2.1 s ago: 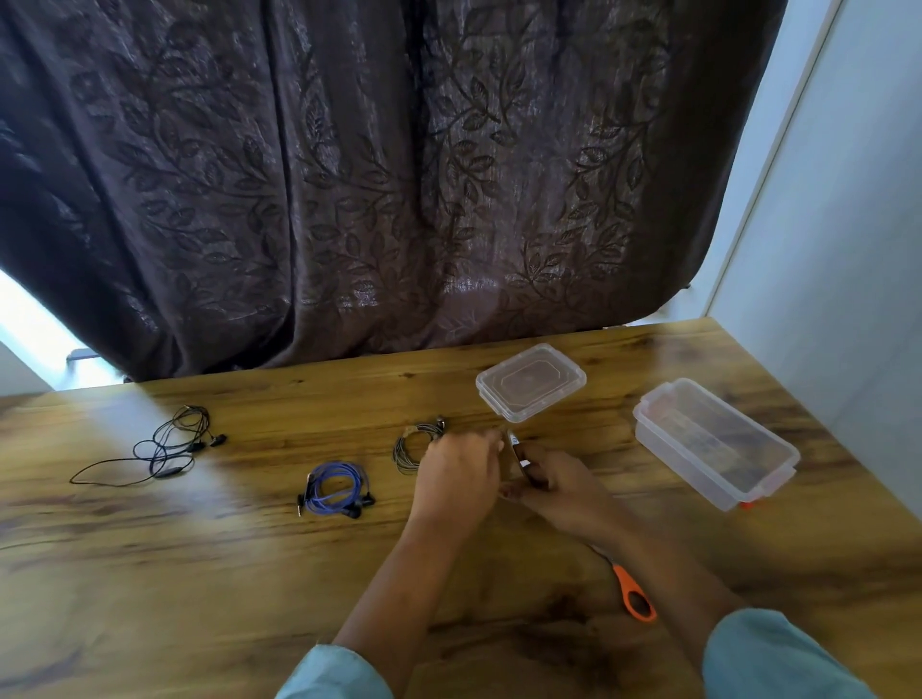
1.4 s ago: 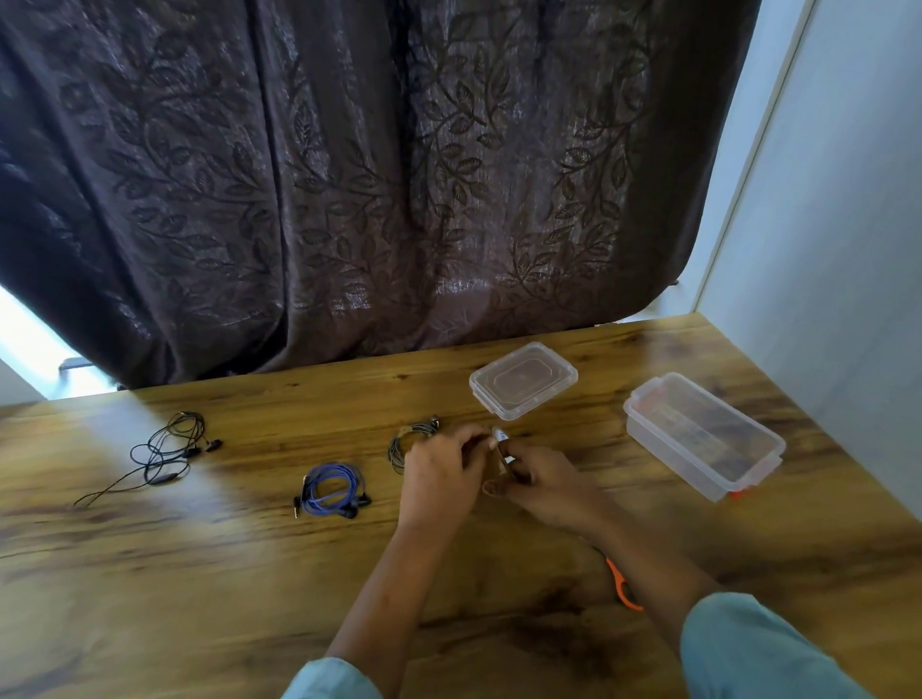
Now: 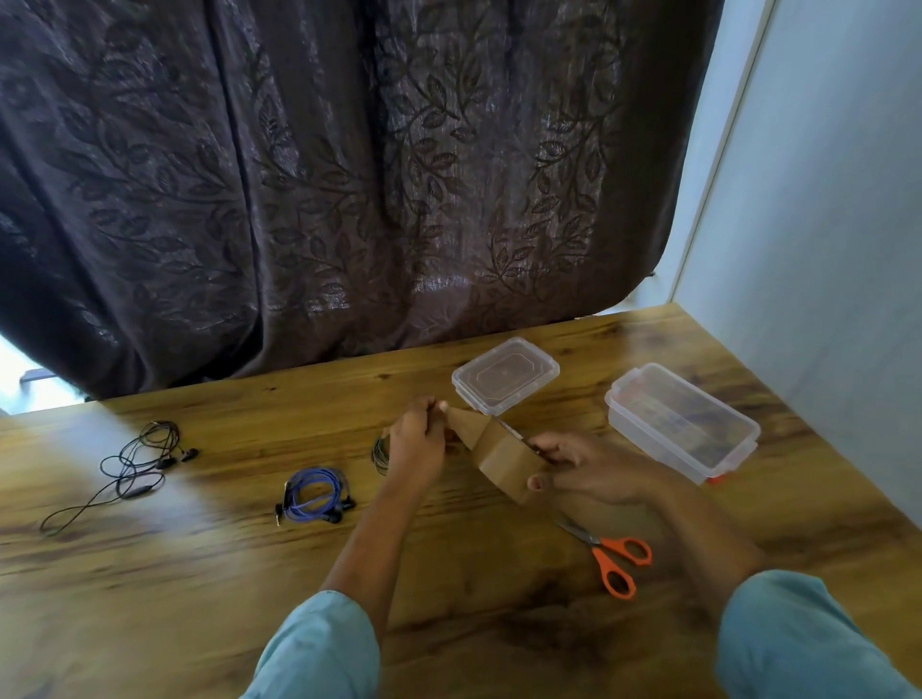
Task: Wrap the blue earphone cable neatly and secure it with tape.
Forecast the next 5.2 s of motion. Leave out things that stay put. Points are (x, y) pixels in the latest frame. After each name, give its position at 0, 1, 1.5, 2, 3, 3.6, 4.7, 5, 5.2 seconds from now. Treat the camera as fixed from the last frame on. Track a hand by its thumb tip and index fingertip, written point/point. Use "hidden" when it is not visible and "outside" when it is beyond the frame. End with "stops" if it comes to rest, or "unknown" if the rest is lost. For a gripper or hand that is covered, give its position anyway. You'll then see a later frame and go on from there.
brown tape roll: (511, 461) (499, 495) (500, 493) (499, 496) (500, 489) (499, 485) (498, 481) stops
orange-handled scissors: (608, 553) (608, 553) (607, 564) (597, 537) (571, 486) (566, 449) (551, 420) stops
left hand: (438, 401)/(447, 409) (484, 397)/(489, 406) (487, 394)/(488, 402) (495, 398)/(495, 407) (506, 391)/(502, 402) (505, 388)/(501, 397) (515, 392)/(514, 396) stops
right hand: (524, 480)/(504, 451) (595, 548)/(590, 514) (591, 530)/(587, 515) (601, 528)/(586, 513) (578, 511)/(571, 483) (549, 481)/(546, 444) (550, 455)/(529, 416) (539, 457)/(529, 413) (540, 453)/(526, 412)

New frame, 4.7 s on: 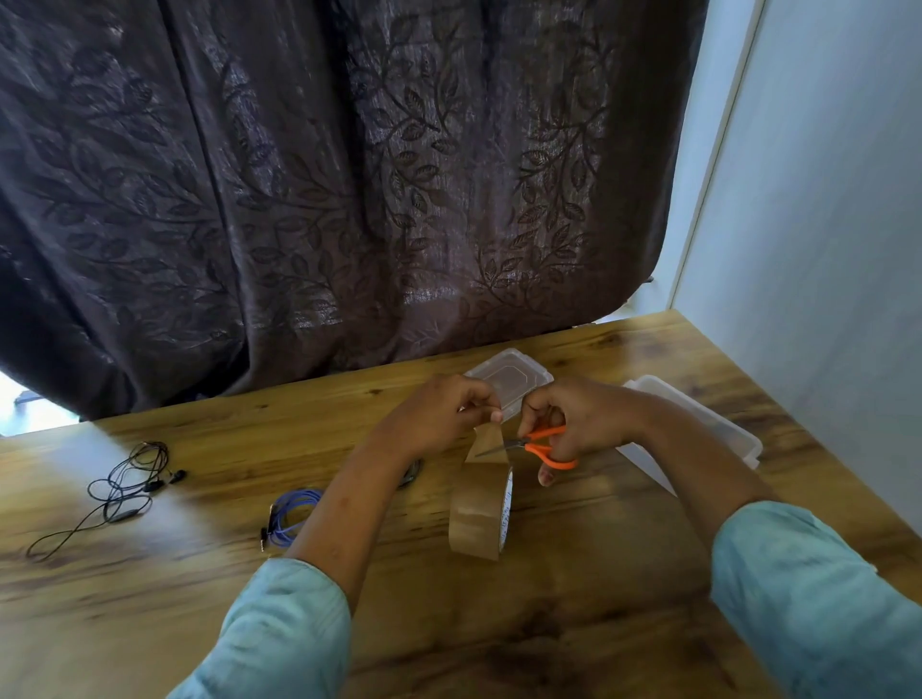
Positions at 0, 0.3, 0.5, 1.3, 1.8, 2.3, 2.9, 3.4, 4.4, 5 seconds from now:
brown tape roll: (480, 510) (479, 507) (482, 504) (488, 497) (488, 497) (507, 484) (463, 498) (490, 475) stops
orange-handled scissors: (533, 445) (530, 444) (529, 443) (534, 427) (561, 475) (569, 475) (579, 475) stops
small piece of brown tape: hidden hidden hidden (461, 394) (469, 433) (448, 416) (330, 473) (273, 474) (314, 491) (285, 505)
left hand: (501, 412)/(500, 416) (503, 412)/(502, 416) (505, 410)/(502, 416) (460, 376)/(485, 397) (453, 416)/(479, 430) (432, 409)/(490, 433) (327, 465)/(344, 481) (275, 469)/(292, 475) (283, 499)/(266, 490) (280, 504)/(280, 493)
right hand: (536, 479)/(515, 437) (525, 481)/(514, 435) (527, 477)/(512, 433) (535, 463)/(526, 426) (566, 481)/(569, 469) (523, 457)/(512, 447) (433, 431)/(432, 431) (281, 480)/(248, 467) (316, 482)/(317, 479) (295, 502)/(286, 501)

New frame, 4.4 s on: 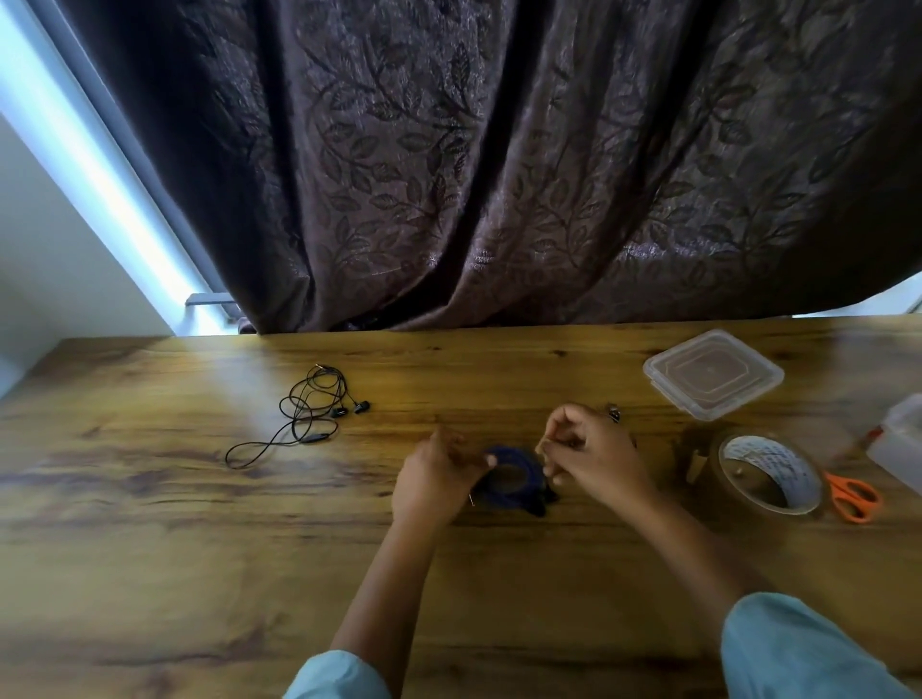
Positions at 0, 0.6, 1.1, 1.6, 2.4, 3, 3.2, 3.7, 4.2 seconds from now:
blue earphones: (510, 480) (503, 471) (515, 458) (509, 452) (508, 459) (510, 449) stops
small piece of brown tape: (542, 454) (503, 463) hidden hidden hidden hidden hidden hidden hidden
left hand: (494, 455)/(465, 440) (488, 460)/(481, 447) (512, 449)/(532, 444) (501, 443)/(530, 453) (491, 437)/(516, 422) (492, 460)/(510, 464) (491, 448)/(498, 441) (494, 428)/(503, 430) (494, 424)/(498, 426)
right hand: (543, 444)/(547, 442) (513, 461)/(507, 459) (512, 445)/(534, 429) (509, 439)/(529, 413) (507, 439)/(529, 405) (513, 438)/(538, 400) (511, 435)/(540, 395) (509, 437)/(542, 392) (509, 440)/(542, 382)

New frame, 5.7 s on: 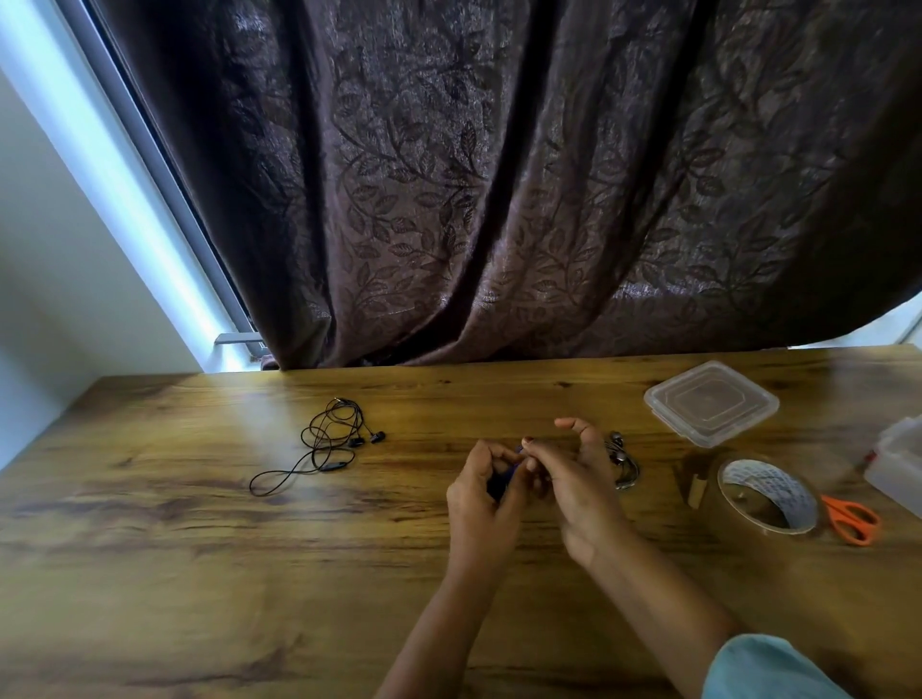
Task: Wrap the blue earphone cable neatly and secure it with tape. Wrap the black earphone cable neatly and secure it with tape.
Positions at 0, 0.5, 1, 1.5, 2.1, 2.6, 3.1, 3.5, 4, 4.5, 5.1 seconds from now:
blue earphones: (506, 480) (513, 470) (524, 478) (527, 456) (529, 436) (526, 445) stops
black earphones: (329, 441) (329, 441) (329, 441) (329, 441) (329, 441) (329, 441) (330, 439) (333, 446) (416, 461) (420, 524) (453, 509)
small piece of brown tape: hidden (525, 447) (513, 449) (530, 430) (535, 421) (533, 430) (533, 430) (533, 430) (533, 430) (533, 430) hidden
left hand: (528, 467)/(528, 458) (499, 449)/(507, 456) (504, 440)/(512, 451) (501, 441)/(501, 437) (505, 431)/(503, 424) (381, 439)/(379, 433) (322, 461)/(323, 455) (378, 453)/(378, 425) (436, 434)/(445, 440) (426, 494)/(441, 480) (436, 427)/(452, 422)
right hand: (523, 440)/(548, 417) (539, 424)/(527, 430) (516, 438)/(506, 433) (537, 433)/(529, 426) (547, 420)/(542, 415) (427, 426)/(417, 417) (364, 447)/(369, 439) (441, 446)/(428, 438) (536, 366)/(529, 359) (572, 325)/(582, 313) (479, 402)/(470, 404)

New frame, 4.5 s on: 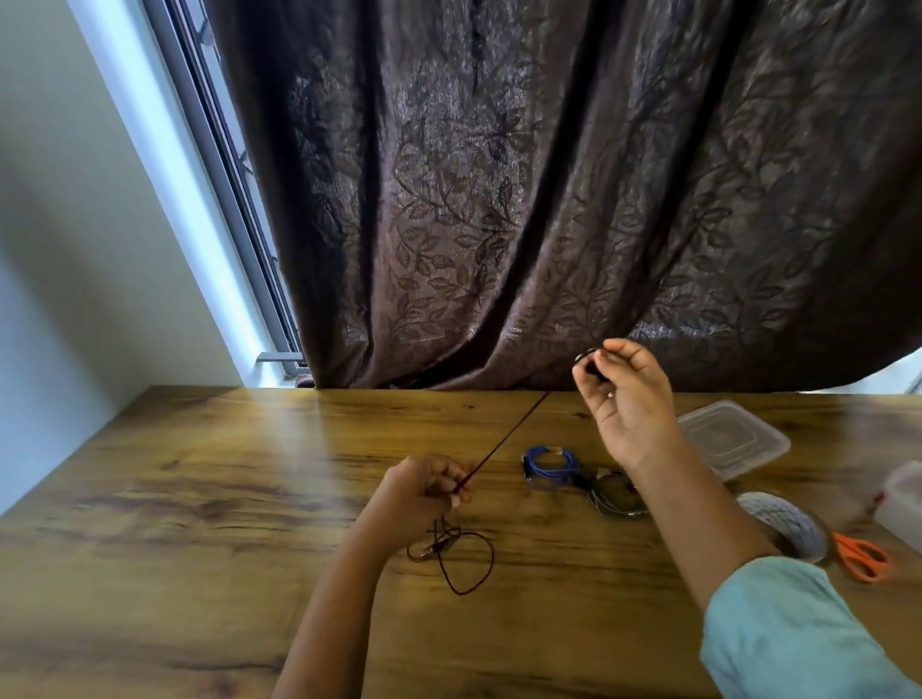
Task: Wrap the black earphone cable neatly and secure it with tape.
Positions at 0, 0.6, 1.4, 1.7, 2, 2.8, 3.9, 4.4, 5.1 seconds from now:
black earphones: (452, 526) (482, 514) (460, 537) (456, 535) (463, 543) (490, 535) (513, 536) (493, 519) (589, 525)
left hand: (454, 503)/(470, 490) (468, 440)/(483, 436) (505, 433)/(513, 444) (489, 439)/(491, 447) (495, 469)/(502, 491) (511, 412)/(504, 386) (506, 408)/(524, 386) (384, 396)/(392, 391) (392, 491)/(376, 494)
right hand: (594, 353)/(604, 343) (509, 418)/(500, 420) (505, 440)/(507, 446) (525, 419)/(525, 449) (547, 410)/(525, 403) (505, 438)/(512, 343) (508, 409)/(487, 421) (522, 439)/(530, 469) (545, 425)/(551, 451)

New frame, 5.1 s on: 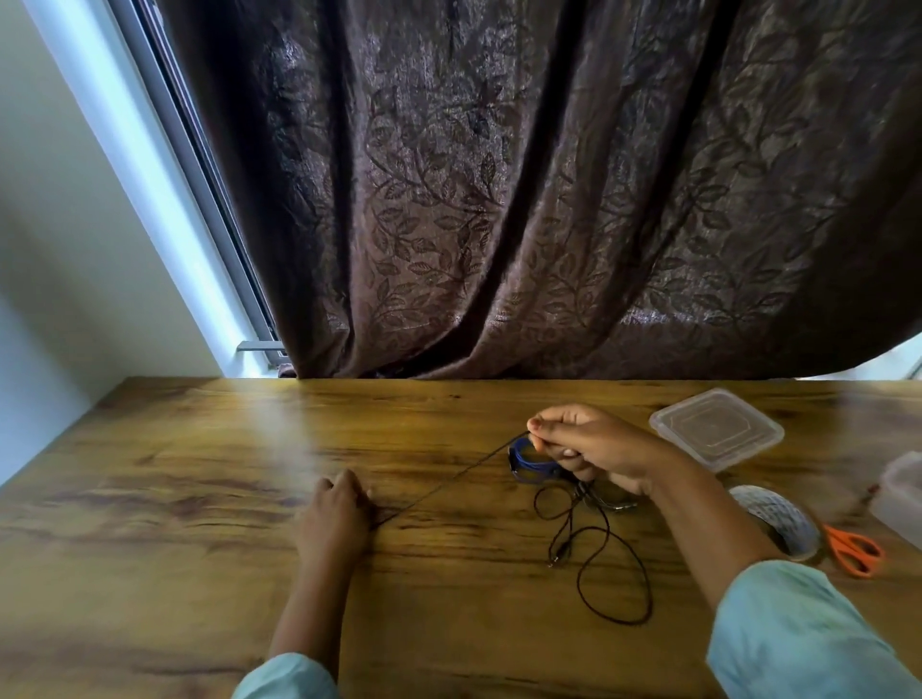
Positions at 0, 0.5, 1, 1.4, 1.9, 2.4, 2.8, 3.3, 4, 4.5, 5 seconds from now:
black earphones: (573, 522) (551, 532) (471, 444) (497, 530) (415, 528) (396, 537) (362, 528) (388, 546) (439, 576) (433, 575) (414, 542)
left hand: (373, 486)/(357, 489) (506, 407)/(502, 440) (394, 433)/(388, 441) (483, 399)/(484, 425) (398, 439)/(394, 440) (376, 426)/(373, 457) (483, 401)/(493, 432) (380, 469)/(387, 494) (510, 432)/(517, 434) (428, 369)/(451, 347) (395, 416)/(418, 409)
right hand: (527, 420)/(533, 447) (492, 425)/(481, 453) (516, 414)/(522, 439) (477, 399)/(479, 432) (487, 407)/(496, 436) (520, 405)/(531, 432) (479, 403)/(493, 437) (518, 412)/(513, 430) (514, 415)/(501, 415) (492, 409)/(476, 423) (502, 458)/(502, 486)

